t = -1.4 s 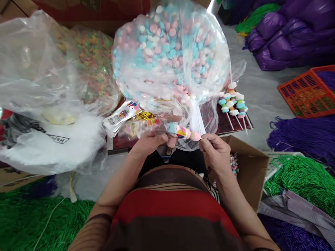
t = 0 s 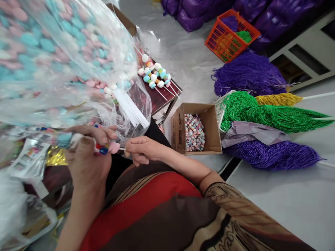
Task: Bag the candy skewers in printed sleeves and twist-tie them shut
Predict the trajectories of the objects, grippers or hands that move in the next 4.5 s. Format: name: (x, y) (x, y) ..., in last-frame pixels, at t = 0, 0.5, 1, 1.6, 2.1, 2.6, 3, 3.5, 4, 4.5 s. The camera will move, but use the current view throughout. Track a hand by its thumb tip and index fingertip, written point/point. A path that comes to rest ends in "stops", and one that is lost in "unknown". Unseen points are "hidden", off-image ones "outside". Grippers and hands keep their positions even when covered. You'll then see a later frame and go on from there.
pink-ended candy skewer: (94, 144) (75, 134) (53, 142) (69, 124) (65, 130) (57, 133) (108, 141) (109, 129) (130, 114) (128, 119)
clear printed sleeve: (79, 142) (64, 131) (50, 141) (65, 122) (63, 130) (54, 132) (108, 139) (108, 127) (130, 114) (129, 117)
left hand: (88, 132)/(89, 138) (53, 136)/(73, 119) (44, 139)/(73, 144) (73, 150)/(101, 135) (90, 143)/(101, 145) (82, 139)/(91, 142) (118, 163)/(129, 160) unknown
right hand: (123, 144)/(125, 154) (112, 145)/(116, 150) (102, 149)/(108, 153) (103, 144)/(111, 147) (105, 142)/(113, 145) (98, 152)/(107, 154) (115, 148)/(102, 139) (105, 145)/(98, 133) (116, 129)/(120, 123) (113, 122)/(121, 124)

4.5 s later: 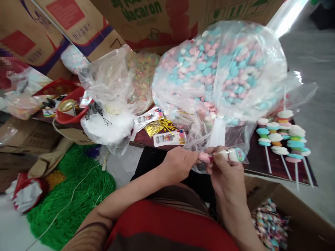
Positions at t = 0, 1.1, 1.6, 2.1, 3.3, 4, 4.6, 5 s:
pink-ended candy skewer: (222, 157) (115, 117) (162, 120) (169, 119) (172, 123) (172, 125) (166, 120) (173, 120)
clear printed sleeve: (225, 157) (114, 116) (162, 119) (169, 117) (173, 122) (172, 124) (166, 118) (173, 119)
gold twist tie: hidden (172, 124) (161, 131) (166, 132) (165, 136) (167, 137) (162, 134) (167, 134)
left hand: (201, 160)/(194, 166) (118, 126)/(125, 134) unknown
right hand: (212, 152)/(212, 154) (173, 125)/(174, 127) (163, 134)/(164, 137) (168, 134)/(167, 135) (168, 137)/(167, 139) (170, 136)/(167, 137) (165, 134)/(163, 136) (167, 134)/(168, 136)

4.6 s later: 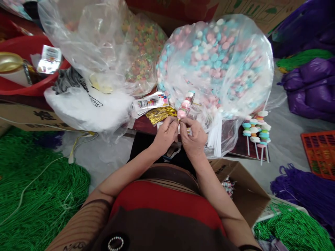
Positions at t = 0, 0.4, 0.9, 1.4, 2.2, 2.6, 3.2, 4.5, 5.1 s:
pink-ended candy skewer: (186, 106) (192, 107) (193, 120) (184, 129) (222, 158) (255, 205) hidden hidden hidden
clear printed sleeve: (186, 105) (193, 106) (193, 120) (183, 129) (222, 159) (253, 206) hidden hidden hidden
gold twist tie: (179, 121) (183, 122) (195, 123) (191, 122) (225, 151) (262, 196) hidden hidden hidden
clear printed sleeve: hidden hidden hidden hidden (189, 128) (184, 126) (180, 124) (193, 138) (200, 139)
left hand: (180, 119)/(179, 125) (180, 123)/(180, 125) (189, 122)/(187, 131) (194, 125)/(179, 144) (201, 157)/(209, 163) (174, 122)/(177, 119) (176, 120)/(174, 122) (195, 133)/(179, 139) (194, 142)/(184, 144)
right hand: (182, 122)/(179, 123) (183, 122)/(182, 124) (201, 114)/(197, 118) (193, 126)/(189, 127) (233, 150)/(221, 151) (267, 187)/(267, 187) (202, 141)/(197, 138) (198, 134)/(195, 133) (203, 133)/(199, 126)

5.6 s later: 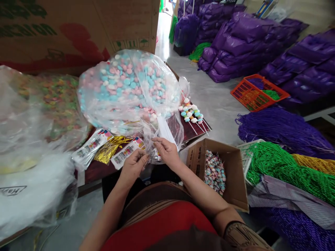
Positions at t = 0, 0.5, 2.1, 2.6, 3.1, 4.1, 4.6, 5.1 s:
clear printed sleeve: (148, 150) (132, 149) (115, 158) (119, 160) (129, 164) (124, 159) (126, 161) (130, 161)
blue-ended candy skewer: (184, 114) (184, 114) (156, 139) (163, 143) (168, 132) (160, 128) (163, 145) (172, 138)
left hand: (149, 154)/(145, 159) (128, 149)/(127, 151) (106, 149)/(121, 145) (112, 154)/(122, 155) (131, 160)/(133, 160) (120, 156)/(127, 157) (121, 158)/(127, 157) (125, 158)/(129, 155)
right hand: (154, 143)/(150, 142) (192, 126)/(191, 125) (164, 151)/(166, 149) (176, 149)/(175, 146) (177, 144)/(176, 143) (170, 144)/(165, 145) (178, 146)/(177, 149) (181, 146)/(180, 147)

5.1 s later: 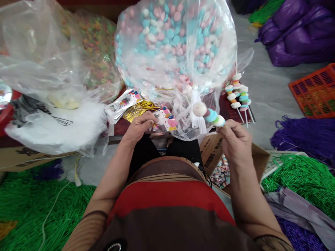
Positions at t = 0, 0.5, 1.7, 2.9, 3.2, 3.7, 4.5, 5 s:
clear printed sleeve: (162, 125) (171, 127) (156, 120) (161, 126) (162, 124) (164, 127) (167, 125) (154, 116)
blue-ended candy skewer: (209, 115) (184, 96) (192, 116) (193, 124) (193, 122) (174, 122) (187, 97) (183, 103)
left hand: (154, 121)/(157, 121) (161, 124)/(163, 122) (148, 117)/(149, 119) (155, 120)/(156, 122) (163, 121)/(164, 116) (168, 114)/(171, 112) (156, 115)/(159, 107) (163, 122)/(157, 129)
right hand: (220, 126)/(217, 127) (185, 123)/(184, 120) (211, 129)/(206, 127) (213, 130)/(211, 129) (213, 129)/(210, 128) (191, 136)/(186, 134) (180, 117)/(179, 118) (177, 116)/(175, 122)

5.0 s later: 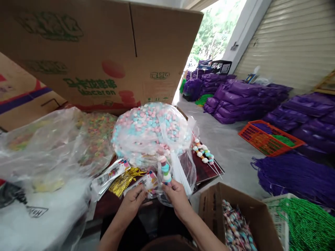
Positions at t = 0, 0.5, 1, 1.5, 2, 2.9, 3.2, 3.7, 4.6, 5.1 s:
clear printed sleeve: (143, 185) (147, 190) (141, 193) (142, 192) (150, 197) (153, 195) (152, 194) (145, 191) (145, 184) (147, 193)
blue-ended candy skewer: (165, 169) (182, 169) (172, 180) (171, 192) (179, 194) (178, 195) (175, 192) (169, 194) (169, 189) (168, 192)
left hand: (150, 191)/(145, 200) (153, 189)/(150, 197) (128, 192)/(127, 198) (129, 195)/(131, 198) (135, 196)/(136, 201) (143, 191)/(142, 197) (142, 188)/(139, 196) (139, 184)/(142, 178) (141, 180)/(139, 175) (140, 186)/(140, 187)
right hand: (162, 183)/(162, 189) (170, 180)/(174, 191) (183, 195)/(183, 203) (187, 201)/(181, 201) (192, 204)/(188, 202) (192, 195)/(189, 194) (191, 195)/(189, 195) (186, 195)/(186, 199) (186, 193)/(184, 201) (183, 194)/(182, 196)

